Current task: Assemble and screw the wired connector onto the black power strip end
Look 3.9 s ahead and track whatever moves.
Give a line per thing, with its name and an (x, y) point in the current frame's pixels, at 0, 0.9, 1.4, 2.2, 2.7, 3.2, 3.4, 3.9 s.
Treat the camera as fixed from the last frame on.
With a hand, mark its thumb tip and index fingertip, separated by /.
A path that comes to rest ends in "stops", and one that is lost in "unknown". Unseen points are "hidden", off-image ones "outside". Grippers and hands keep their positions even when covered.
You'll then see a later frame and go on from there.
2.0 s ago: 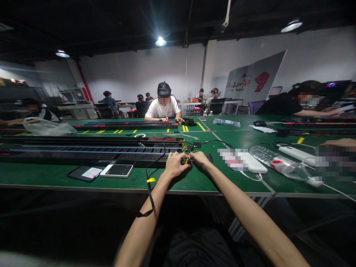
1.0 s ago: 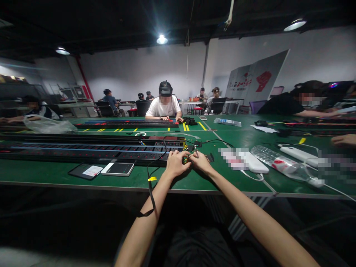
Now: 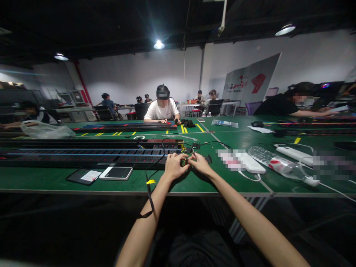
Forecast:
left hand: (189, 165)/(188, 158) (183, 160)/(185, 154) (189, 165)/(190, 156) (191, 168)/(187, 157) (191, 168)/(187, 157) (190, 169)/(190, 158) stops
right hand: (188, 160)/(189, 160) (201, 163)/(199, 162) (200, 163)/(199, 163) (199, 164)/(199, 163) (195, 161)/(199, 161) (190, 156)/(195, 156) stops

